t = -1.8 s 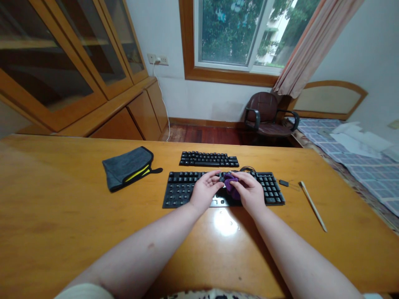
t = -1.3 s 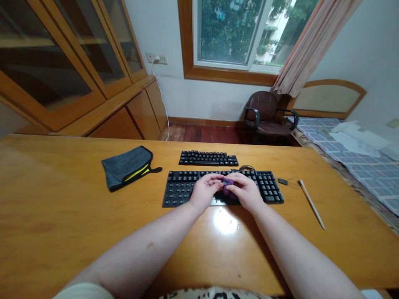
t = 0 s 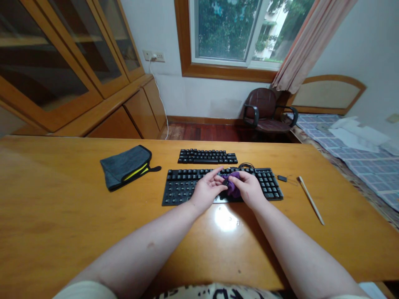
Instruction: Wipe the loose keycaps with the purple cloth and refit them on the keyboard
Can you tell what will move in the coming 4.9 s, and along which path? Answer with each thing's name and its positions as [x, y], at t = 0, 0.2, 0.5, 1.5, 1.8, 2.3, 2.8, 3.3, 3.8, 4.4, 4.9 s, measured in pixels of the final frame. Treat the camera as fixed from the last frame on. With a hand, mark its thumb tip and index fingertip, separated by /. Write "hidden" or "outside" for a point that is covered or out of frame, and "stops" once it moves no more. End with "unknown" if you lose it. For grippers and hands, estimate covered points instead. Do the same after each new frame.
purple cloth: [231, 184] [235, 185] [242, 190] [246, 192] [242, 192] hidden hidden hidden [234, 186] [233, 177] [234, 176]
black keycap: [224, 180] [224, 178] [222, 177] [237, 176] [233, 179] [232, 180] [232, 180] hidden hidden hidden hidden
left hand: [227, 188]/[222, 167] [225, 183]/[224, 171] [225, 182]/[221, 174] [224, 190]/[222, 174] [224, 189]/[221, 174] [224, 190]/[221, 174] [224, 190]/[221, 174] [224, 190]/[221, 174] [234, 202]/[235, 177] [234, 207]/[239, 189] [235, 207]/[239, 189]
right hand: [229, 176]/[229, 182] [237, 176]/[235, 176] [241, 180]/[234, 177] [239, 176]/[237, 174] [235, 181]/[232, 179] [235, 182]/[231, 179] [233, 181]/[231, 181] [232, 183]/[231, 183] unknown

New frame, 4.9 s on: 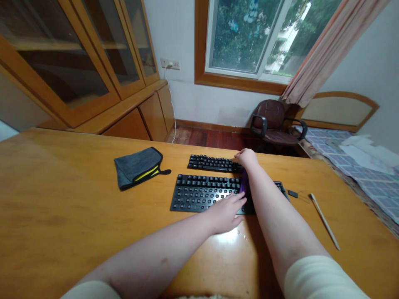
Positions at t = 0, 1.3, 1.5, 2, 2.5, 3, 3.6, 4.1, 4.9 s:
purple cloth: [243, 186] [246, 205] [244, 202] [240, 205] [239, 208] [242, 208] [238, 205] [235, 212] [245, 211]
black keycap: [234, 161] [236, 191] [235, 188] [236, 190] [239, 195] [239, 195] [237, 191] [238, 199] [239, 198]
left hand: [243, 219]/[249, 200] [233, 193]/[236, 188] [232, 192]/[233, 186] [233, 193]/[236, 189] [235, 197]/[238, 194] [235, 196]/[239, 193] [234, 192]/[238, 188] [240, 200]/[235, 196] [240, 200]/[241, 192]
right hand: [235, 156]/[238, 156] [251, 193]/[252, 182] [247, 191]/[252, 186] [243, 198]/[241, 187] [238, 201]/[239, 193] [242, 195]/[242, 198] [242, 194]/[241, 187] [240, 208]/[240, 198] [245, 196]/[244, 195]

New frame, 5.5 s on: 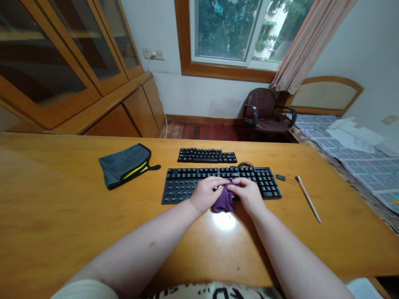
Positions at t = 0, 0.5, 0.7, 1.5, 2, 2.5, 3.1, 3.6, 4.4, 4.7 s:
purple cloth: [223, 199] [237, 190] [243, 194] [235, 200] [232, 201] [231, 204] [232, 203] [232, 199] [235, 194] [235, 189]
black keycap: hidden hidden hidden hidden hidden hidden hidden hidden [227, 143] [227, 163]
left hand: [225, 187]/[231, 183] [225, 185]/[225, 178] [223, 182]/[223, 173] [223, 186]/[225, 177] [222, 186]/[223, 177] [222, 188]/[225, 178] [221, 180]/[222, 174] [221, 145]/[219, 147] [228, 145]/[227, 144] [228, 161]/[227, 160]
right hand: [227, 187]/[231, 184] [248, 177]/[247, 178] [251, 180]/[251, 179] [232, 180]/[227, 174] [229, 181]/[225, 176] [231, 184]/[225, 179] [235, 183]/[229, 174] [240, 187]/[231, 180] [243, 183]/[240, 178] [244, 177]/[244, 171]

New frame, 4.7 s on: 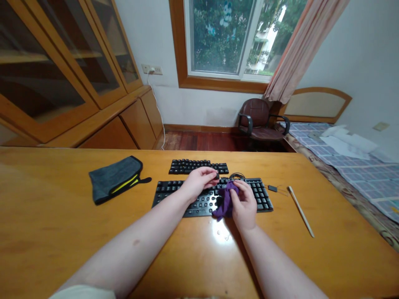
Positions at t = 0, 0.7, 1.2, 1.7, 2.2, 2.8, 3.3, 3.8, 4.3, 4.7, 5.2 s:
purple cloth: [225, 203] [217, 209] [220, 210] [221, 208] [219, 212] [222, 208] [222, 205] [219, 209] [221, 206] [225, 205] [225, 204]
black keycap: [217, 176] [217, 192] [221, 194] [219, 190] [218, 197] [221, 192] [221, 189] [219, 194] [216, 188] [213, 190] [214, 191]
left hand: [218, 174]/[217, 172] [220, 193]/[214, 189] [223, 199]/[220, 192] [221, 197]/[216, 190] [223, 204]/[214, 194] [220, 196]/[220, 190] [220, 191]/[220, 186] [217, 196]/[222, 192] [217, 193]/[218, 186] [213, 192]/[214, 188] [214, 195]/[216, 191]
right hand: [234, 190]/[233, 184] [221, 196]/[219, 188] [226, 191]/[223, 193] [226, 193]/[226, 191] [221, 196]/[219, 197] [225, 194]/[228, 188] [233, 187]/[233, 186] [222, 195]/[224, 192] [230, 189]/[232, 188] [239, 184]/[240, 184] [239, 185]/[240, 185]

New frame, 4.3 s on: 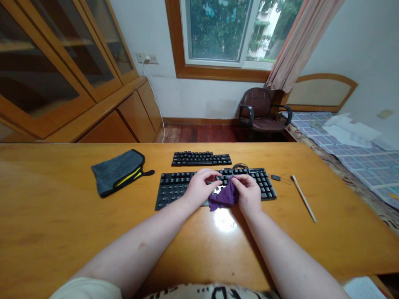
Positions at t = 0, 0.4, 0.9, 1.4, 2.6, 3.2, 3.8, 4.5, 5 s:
black keycap: hidden hidden hidden hidden hidden hidden [216, 148] [221, 175] [225, 181]
left hand: [220, 183]/[221, 177] [216, 182]/[217, 179] [217, 185]/[219, 181] [218, 186]/[219, 184] [218, 188]/[221, 188] [212, 150]/[211, 150] [217, 149]/[216, 148] [222, 179]/[221, 172] [225, 183]/[222, 180]
right hand: [233, 178]/[235, 178] [242, 174]/[244, 174] [242, 174]/[243, 175] [240, 175]/[241, 175] [239, 175]/[240, 175] [235, 177]/[236, 177] [236, 177]/[236, 177] [231, 181]/[233, 178] [229, 184]/[226, 178]

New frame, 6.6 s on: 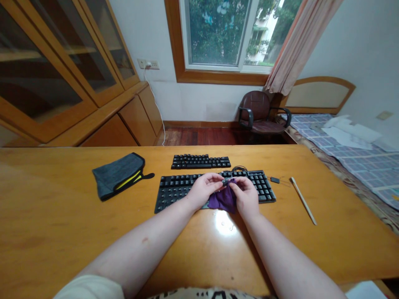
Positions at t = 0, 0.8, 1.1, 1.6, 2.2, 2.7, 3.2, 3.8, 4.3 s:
black keycap: [226, 182] [224, 183] [225, 182] [221, 181] [225, 185] [221, 179] [210, 181] [210, 184] [210, 185]
left hand: [224, 184]/[223, 179] [225, 187]/[217, 182] [224, 185]/[222, 179] [221, 185]/[224, 180] [223, 189]/[226, 185] [220, 182]/[223, 176] [209, 185]/[211, 180] [212, 187]/[210, 185] [212, 186]/[210, 186]
right hand: [230, 183]/[233, 181] [226, 187]/[225, 185] [228, 184]/[228, 185] [232, 182]/[229, 178] [230, 182]/[227, 184] [242, 176]/[238, 177] stops

